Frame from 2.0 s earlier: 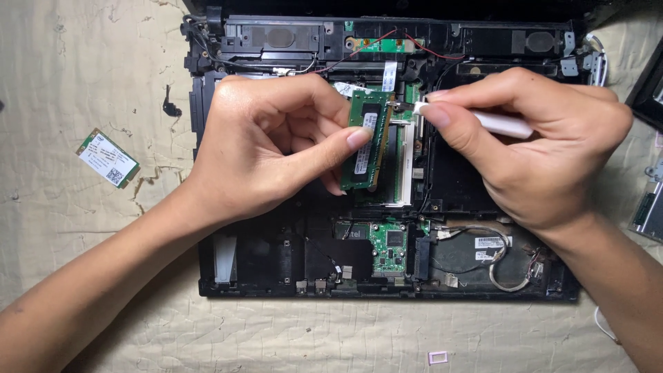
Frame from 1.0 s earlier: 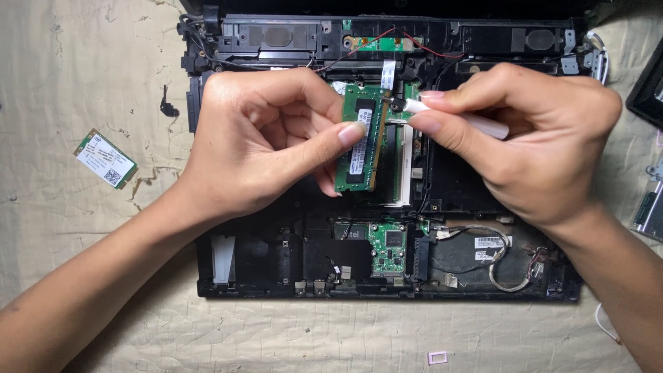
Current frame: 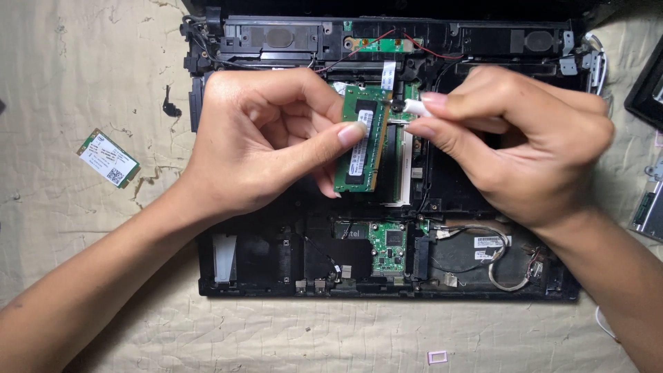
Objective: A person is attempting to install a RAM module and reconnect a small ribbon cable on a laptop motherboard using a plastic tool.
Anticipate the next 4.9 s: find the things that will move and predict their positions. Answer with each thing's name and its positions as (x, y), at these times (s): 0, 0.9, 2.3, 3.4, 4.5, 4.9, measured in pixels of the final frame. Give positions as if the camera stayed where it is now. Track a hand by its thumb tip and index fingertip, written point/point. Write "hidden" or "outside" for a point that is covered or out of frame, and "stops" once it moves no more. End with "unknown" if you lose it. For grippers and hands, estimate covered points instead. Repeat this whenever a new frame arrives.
green RAM module: (362, 139) (371, 142) (376, 114) (379, 123) (370, 122) (370, 133)
white-handled screwdriver: (451, 115) (474, 107) (493, 94) (495, 104) (471, 116) (481, 119)
left hand: (361, 131)/(339, 138) (369, 137)/(353, 138) (378, 150)/(373, 97) (373, 149)/(378, 111) (371, 147)/(353, 124) (375, 164)/(347, 135)
right hand: (408, 117)/(435, 111) (434, 96)/(447, 87) (471, 66)/(476, 77) (503, 82)/(506, 59) (467, 103)/(460, 86) (465, 105)/(480, 85)

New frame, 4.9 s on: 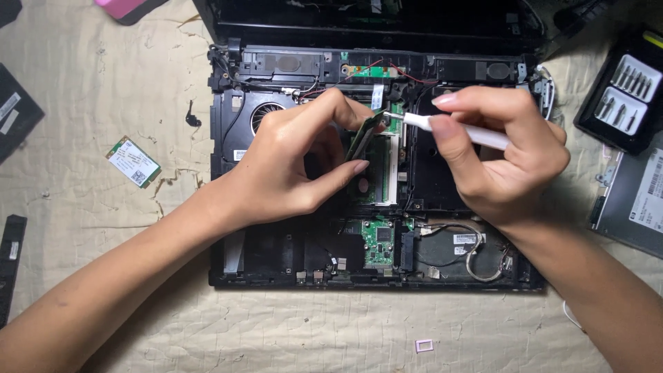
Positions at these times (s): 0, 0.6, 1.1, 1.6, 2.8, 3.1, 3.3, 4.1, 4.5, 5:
green RAM module: (364, 138) (362, 136) (364, 133) (346, 105) (342, 99) (345, 101) stops
white-handled screwdriver: (451, 128) (441, 123) (447, 120) (438, 138) (413, 147) stops
left hand: (368, 163)/(345, 138) (363, 163)/(344, 136) (364, 161)/(344, 132) (353, 121)/(316, 107) (350, 114)/(312, 96) (352, 117)/(313, 99) stops
right hand: (437, 117)/(449, 102) (438, 107)/(440, 70) (440, 100)/(434, 88) (422, 128)/(430, 119) (394, 143)/(396, 139) (394, 138)/(394, 131) (392, 137)/(396, 129) (392, 142)/(391, 134) stops

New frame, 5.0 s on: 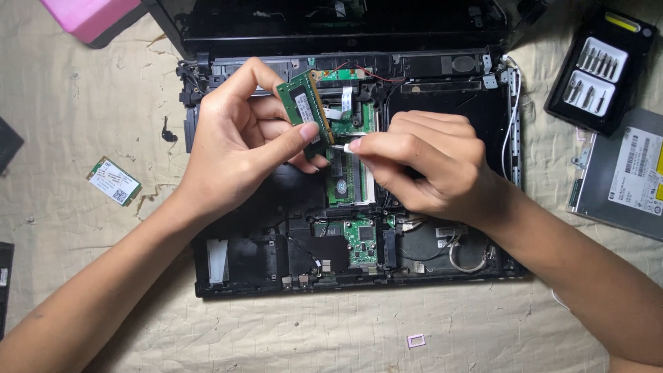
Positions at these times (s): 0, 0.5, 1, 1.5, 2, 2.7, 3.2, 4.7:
white-handled screwdriver: (373, 152) (375, 147) (383, 142) (388, 144) (388, 144) (390, 128) (403, 118) (385, 129)
left hand: (315, 128)/(277, 108) (320, 142)/(314, 86) (326, 158)/(316, 109) (330, 165)/(323, 118) (329, 157)/(321, 111) (329, 147)/(317, 106) (325, 136)/(324, 101) (319, 128)/(317, 130)
right hand: (358, 150)/(357, 143) (359, 151)/(360, 141) (371, 140)/(364, 130) (368, 142)/(361, 126) (369, 141)/(363, 124) (372, 125)/(370, 112) (391, 113)/(392, 104) (383, 130)/(368, 106)

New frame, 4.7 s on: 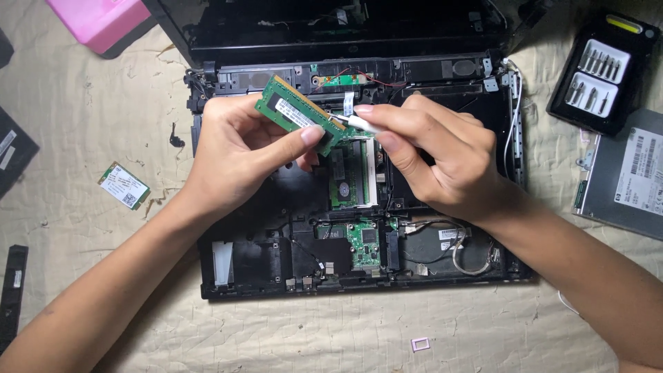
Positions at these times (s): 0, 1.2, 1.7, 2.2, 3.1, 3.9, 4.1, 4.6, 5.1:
green RAM module: (300, 115) (304, 117) (300, 108) (302, 111) (322, 134) (339, 189) (343, 191) (310, 124) (318, 137)
white-handled screwdriver: (383, 132) (384, 117) (377, 139) (375, 135) (402, 113) (395, 110) (406, 103) (409, 104) (401, 108)
left hand: (319, 132)/(317, 134) (321, 138)/(317, 134) (313, 117)/(306, 137) (315, 121)/(297, 154) (325, 137)/(304, 164) (348, 199)/(327, 200) (349, 192)/(342, 184) (310, 132)/(296, 121) (317, 151)/(304, 124)
right hand: (381, 133)/(366, 110) (387, 120)/(378, 101) (369, 139)/(367, 125) (373, 133)/(372, 121) (386, 97)/(386, 103) (384, 92)/(389, 101) (394, 86)/(396, 103) (392, 84)/(389, 98) (386, 91)/(387, 103)

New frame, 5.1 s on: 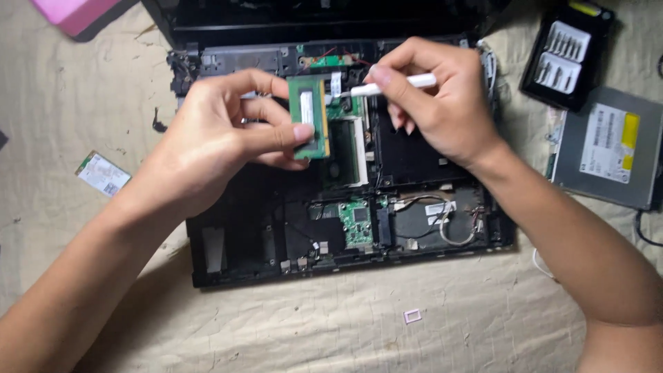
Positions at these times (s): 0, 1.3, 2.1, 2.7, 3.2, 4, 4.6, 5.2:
green RAM module: (309, 116) (345, 161) (345, 153) (341, 150) (341, 150) (341, 151) (332, 131) (343, 157)
white-handled screwdriver: (387, 87) (375, 183) (375, 184) (373, 182) (373, 182) (371, 183) (386, 122) (403, 89)
left hand: (309, 129)/(294, 104) (340, 163)/(341, 156) (339, 147)/(323, 171) (337, 145)/(320, 169) (337, 144)/(316, 170) (340, 148)/(310, 173) (329, 130)/(312, 160) (345, 158)/(316, 185)
right hand: (373, 71)/(374, 83) (365, 196)/(367, 193) (354, 179)/(372, 189) (351, 178)/(372, 188) (350, 178)/(372, 188) (350, 179)/(369, 190) (367, 108)/(367, 121) (397, 61)/(392, 66)

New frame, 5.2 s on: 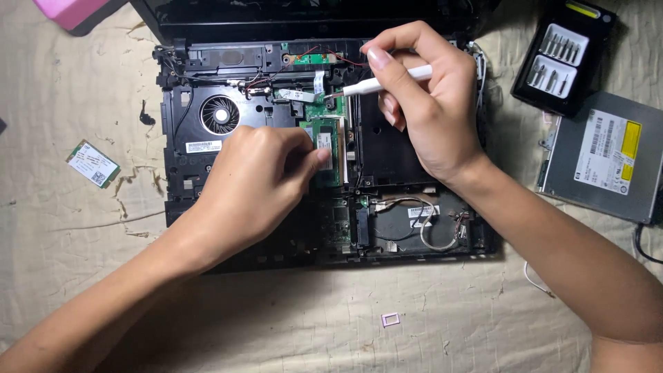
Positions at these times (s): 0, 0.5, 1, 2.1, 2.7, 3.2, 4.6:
green RAM module: (323, 151) (324, 146) (325, 151) (324, 149) (326, 151) (325, 151) (311, 138)
white-handled screwdriver: (380, 83) (376, 88) (372, 94) (371, 92) (371, 98) (369, 96) (394, 87)
left hand: (326, 152)/(295, 178) (333, 144)/(306, 181) (322, 149)/(302, 163) (309, 152)/(312, 157) (284, 165)/(301, 156) (315, 165)/(288, 161) (252, 90)/(289, 104)
right hand: (373, 54)/(370, 59) (366, 59)/(363, 64) (358, 68)/(359, 76) (359, 66)/(359, 74) (356, 71)/(356, 79) (354, 70)/(357, 79) (379, 63)/(385, 63)

